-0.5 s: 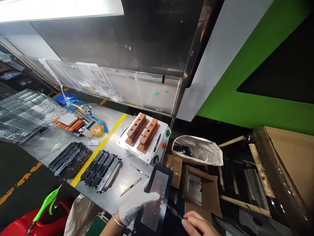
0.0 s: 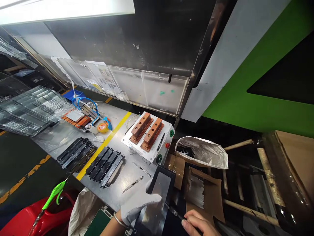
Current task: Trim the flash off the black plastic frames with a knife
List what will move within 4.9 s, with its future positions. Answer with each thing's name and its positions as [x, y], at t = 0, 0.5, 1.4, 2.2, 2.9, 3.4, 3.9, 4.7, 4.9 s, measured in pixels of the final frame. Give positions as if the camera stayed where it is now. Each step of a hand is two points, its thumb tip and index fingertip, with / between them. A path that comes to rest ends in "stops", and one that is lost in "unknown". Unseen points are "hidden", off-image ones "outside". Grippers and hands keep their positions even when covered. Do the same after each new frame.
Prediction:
black plastic frame with clear window: [157, 200] [157, 199] [150, 208] [141, 211] [150, 216] [154, 218] [134, 211] [123, 220] [126, 215]
black cutting pliers: hidden [179, 215] [173, 226] [167, 213] [173, 224] [177, 199] [180, 179] [149, 198] [152, 195]
left hand: [162, 197]/[162, 192] [164, 196]/[160, 177] [155, 199]/[151, 184] [145, 200]/[143, 189] [153, 205]/[150, 195] [157, 213]/[153, 200] [134, 198]/[137, 197] [119, 208]/[120, 208] [121, 203]/[121, 202]

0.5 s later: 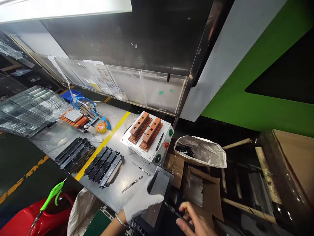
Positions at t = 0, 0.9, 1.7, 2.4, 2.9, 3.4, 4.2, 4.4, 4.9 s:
black plastic frame with clear window: [156, 199] [149, 207] [140, 211] [148, 215] [152, 218] [133, 210] [122, 220] [125, 214] [133, 208]
black cutting pliers: [178, 214] [171, 225] [165, 213] [172, 223] [176, 198] [179, 178] [149, 197] [151, 195] [153, 205]
left hand: [163, 195]/[159, 176] [153, 199]/[150, 184] [144, 200]/[142, 189] [152, 204]/[149, 195] [156, 213]/[152, 200] [133, 198]/[136, 197] [117, 208]/[119, 208] [120, 203]/[120, 202] [130, 195]/[130, 192]
right hand: [177, 215]/[177, 210] [167, 212]/outside [163, 225]/[162, 207] [170, 228]/[167, 235] unknown

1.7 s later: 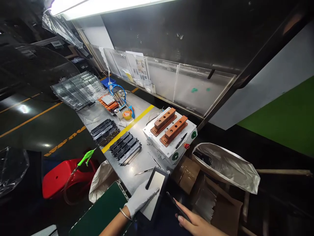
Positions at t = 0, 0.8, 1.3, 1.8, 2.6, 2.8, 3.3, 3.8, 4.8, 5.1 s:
black plastic frame with clear window: [153, 195] [160, 202] [163, 206] [146, 192] [135, 196] [137, 192] [146, 190] [150, 190] [152, 195] [153, 193]
black cutting pliers: [178, 206] [184, 219] [191, 198] [197, 181] [159, 187] [162, 186] [164, 195] [167, 198] [170, 207] [171, 206]
left hand: [159, 187]/[157, 177] [165, 194]/[163, 185] [168, 202]/[164, 190] [148, 182]/[150, 182] [133, 184]/[133, 185] [135, 181]/[134, 181] [145, 178]/[144, 176] [152, 180]/[149, 178] [153, 179]/[152, 178] [153, 180]/[154, 180]
right hand: [176, 216]/[174, 201] [183, 221]/[175, 227] unknown

